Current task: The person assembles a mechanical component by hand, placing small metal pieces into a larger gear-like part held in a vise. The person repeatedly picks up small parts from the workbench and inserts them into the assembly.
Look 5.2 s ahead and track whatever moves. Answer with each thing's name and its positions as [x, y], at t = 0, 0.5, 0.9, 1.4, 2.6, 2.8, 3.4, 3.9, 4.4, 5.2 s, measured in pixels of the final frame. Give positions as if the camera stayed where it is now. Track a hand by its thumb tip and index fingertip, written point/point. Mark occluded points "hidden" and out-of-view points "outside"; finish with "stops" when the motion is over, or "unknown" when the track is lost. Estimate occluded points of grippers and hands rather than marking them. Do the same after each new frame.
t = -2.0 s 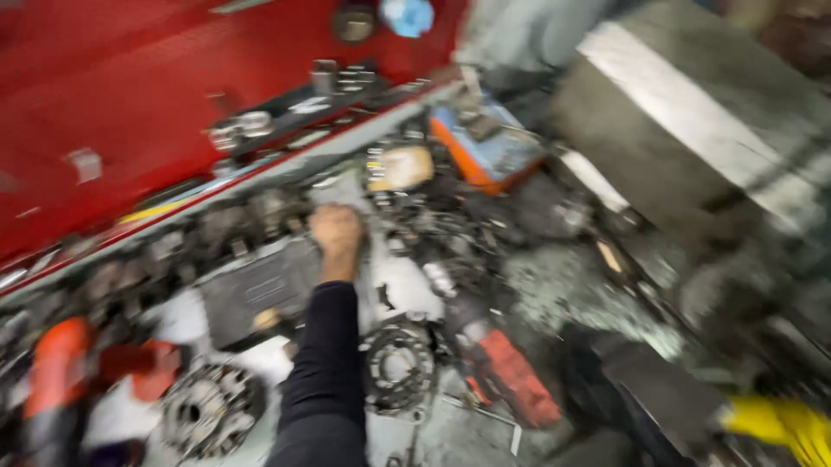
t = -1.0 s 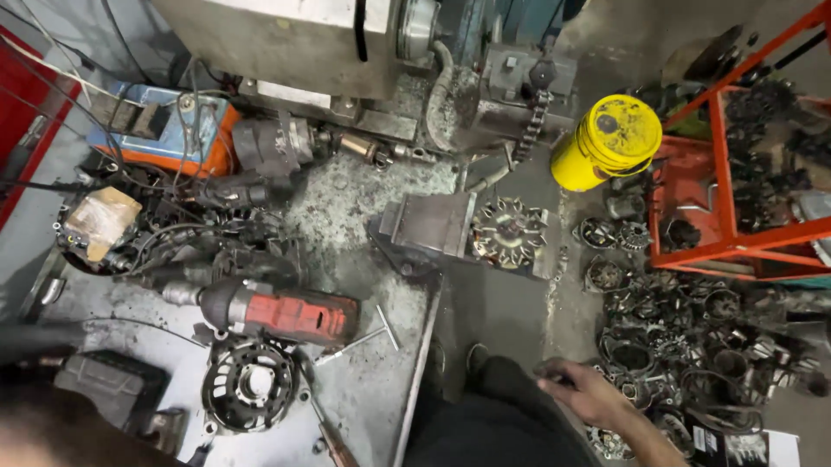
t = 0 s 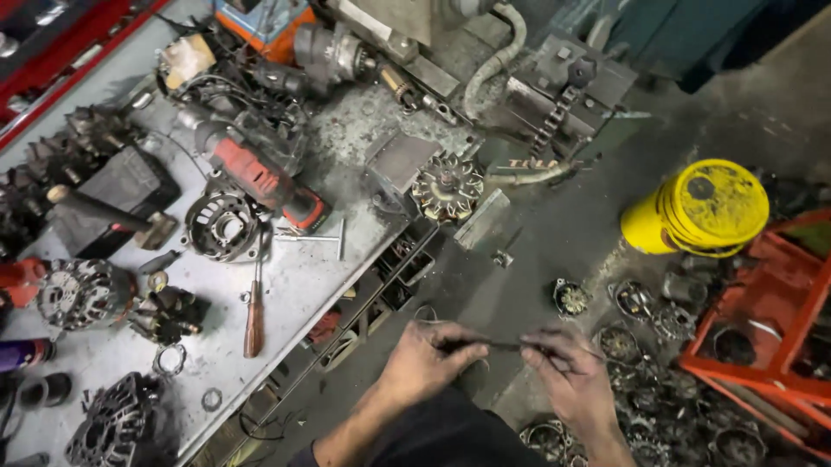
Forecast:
dark gray emery cloth strip: [501, 345] [463, 241] [414, 192] [439, 177] [460, 192] [446, 181] [428, 182] [413, 178] [428, 183] [405, 166]
left hand: [486, 355]/[485, 336] [441, 280]/[440, 259] [396, 224]/[389, 201] [428, 230]/[416, 160] [436, 230]/[426, 180] [424, 224]/[422, 195] [409, 192]/[409, 182] [416, 189]/[407, 175] [433, 202]/[424, 173] [429, 201]/[425, 160]
right hand: [524, 353]/[525, 337] [478, 245]/[486, 216] [442, 190]/[446, 157] [445, 203]/[455, 168] [485, 201]/[486, 183] [463, 200]/[464, 177] [428, 208]/[444, 167] [423, 200]/[436, 167] [434, 197]/[448, 170] [405, 186]/[410, 149]

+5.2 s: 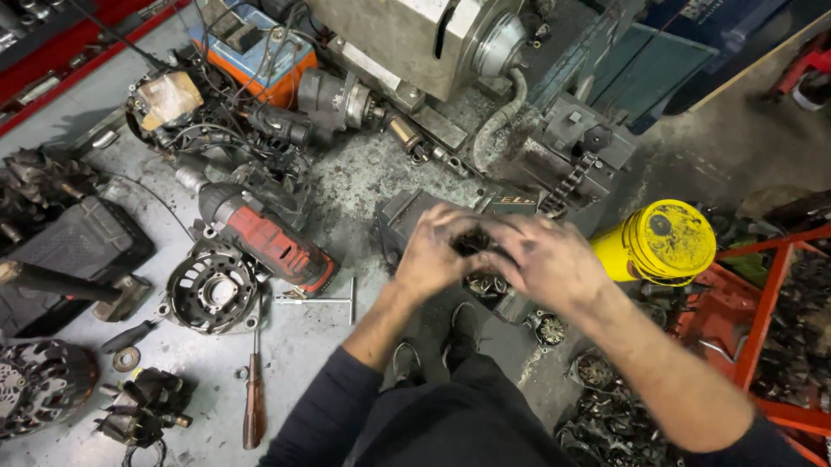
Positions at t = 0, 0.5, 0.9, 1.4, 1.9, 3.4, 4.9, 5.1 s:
dark gray emery cloth strip: [475, 239] [486, 244] [492, 237] [491, 241] [489, 237] [511, 256] [500, 257] [500, 255]
left hand: [496, 273]/[486, 230] [503, 313]/[476, 228] [506, 312]/[478, 225] [508, 310]/[477, 227] [500, 311]/[475, 230] [482, 267]/[485, 241] [491, 267]/[495, 244] [488, 262]/[493, 240]
right hand: [486, 262]/[490, 225] [509, 271]/[505, 253] [520, 264]/[513, 260] [519, 258]/[509, 251] [505, 266]/[504, 258] [506, 273]/[502, 249] [508, 269]/[511, 248] [510, 265]/[510, 251]

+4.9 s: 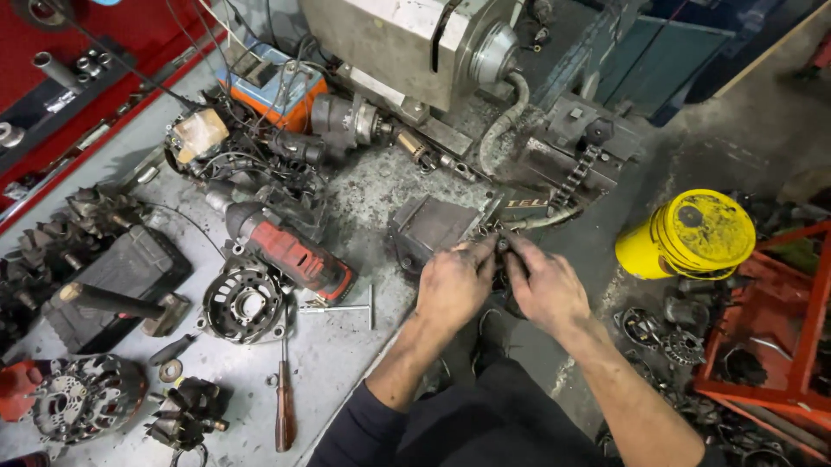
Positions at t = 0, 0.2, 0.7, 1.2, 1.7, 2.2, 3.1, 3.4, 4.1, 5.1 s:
dark gray emery cloth strip: [501, 249] [501, 248] [498, 247] [499, 260] [501, 254] [501, 257] [492, 252] stops
left hand: [491, 259]/[495, 237] [489, 255]/[493, 233] [485, 258]/[489, 237] [486, 265]/[496, 244] [487, 255]/[496, 234] [487, 264]/[494, 239] [483, 272]/[490, 233] [483, 289]/[488, 247] [494, 275]/[485, 232] [468, 253]/[479, 237]
right hand: [510, 260]/[512, 240] [511, 256]/[512, 243] [513, 267]/[507, 248] [512, 271]/[508, 250] [514, 277]/[510, 248] [512, 279]/[509, 248] [474, 186]/[461, 171] [481, 216]/[457, 183] [526, 285]/[509, 245] [521, 257]/[519, 241]

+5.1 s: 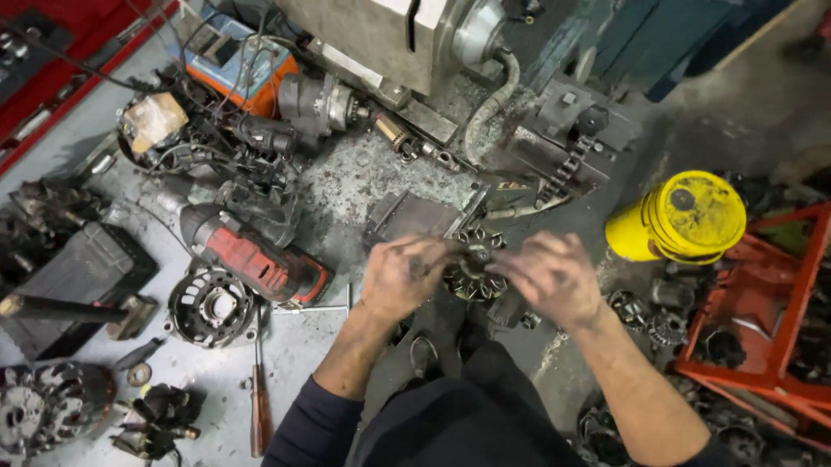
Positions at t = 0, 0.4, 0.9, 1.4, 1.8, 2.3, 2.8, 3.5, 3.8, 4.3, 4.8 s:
left hand: [450, 260]/[462, 243] [449, 261]/[457, 244] [454, 253]/[456, 240] [453, 252]/[457, 239] [462, 268]/[459, 253] [457, 262]/[458, 252] [459, 254]/[458, 244] [461, 267]/[456, 254] [451, 275]/[450, 260] [460, 281]/[459, 262] [452, 263]/[447, 249]
right hand: [508, 263]/[506, 247] [512, 261]/[516, 251] [504, 268]/[510, 260] [504, 259]/[507, 248] [494, 270]/[506, 249] [476, 299]/[487, 246] [483, 296]/[487, 245] [480, 291]/[486, 238] [480, 294]/[489, 241] [490, 297]/[500, 241] [486, 288]/[506, 230]

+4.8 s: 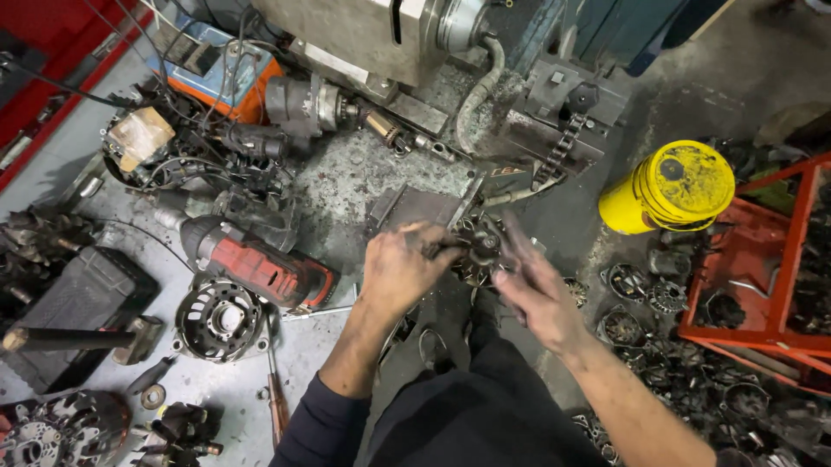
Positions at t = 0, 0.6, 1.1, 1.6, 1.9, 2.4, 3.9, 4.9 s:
dark gray emery cloth strip: [483, 256] [481, 250] [472, 259] [464, 240] [470, 236] [484, 230] [486, 228] [495, 236]
left hand: [458, 254]/[452, 241] [481, 258]/[478, 237] [491, 275]/[479, 244] [489, 293]/[450, 226] [506, 301]/[451, 224] [507, 296]/[456, 224] [508, 296]/[460, 225] [523, 273]/[481, 246]
right hand: [494, 275]/[508, 218] [500, 256]/[506, 218] [488, 260]/[483, 226] [490, 263]/[485, 241] [499, 259]/[494, 241] [506, 252]/[509, 239] [497, 226]/[515, 225] [493, 231]/[517, 231]

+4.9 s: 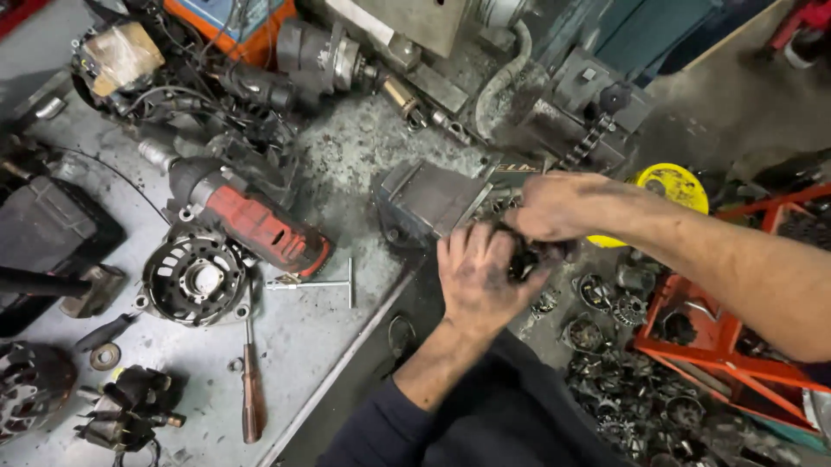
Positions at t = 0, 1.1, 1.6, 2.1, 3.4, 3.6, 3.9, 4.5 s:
left hand: [549, 269]/[512, 235] [515, 255]/[512, 241] [503, 254]/[499, 242] [504, 255]/[501, 236] [497, 234]/[495, 223] [504, 223]/[505, 211] [507, 215]/[507, 201] [531, 249]/[528, 218]
right hand: [518, 223]/[538, 227] [538, 275]/[545, 214] [531, 282]/[539, 215] [515, 269]/[533, 204] [502, 288]/[519, 217] [501, 286]/[523, 219] [489, 299]/[529, 222] [527, 276]/[532, 218]

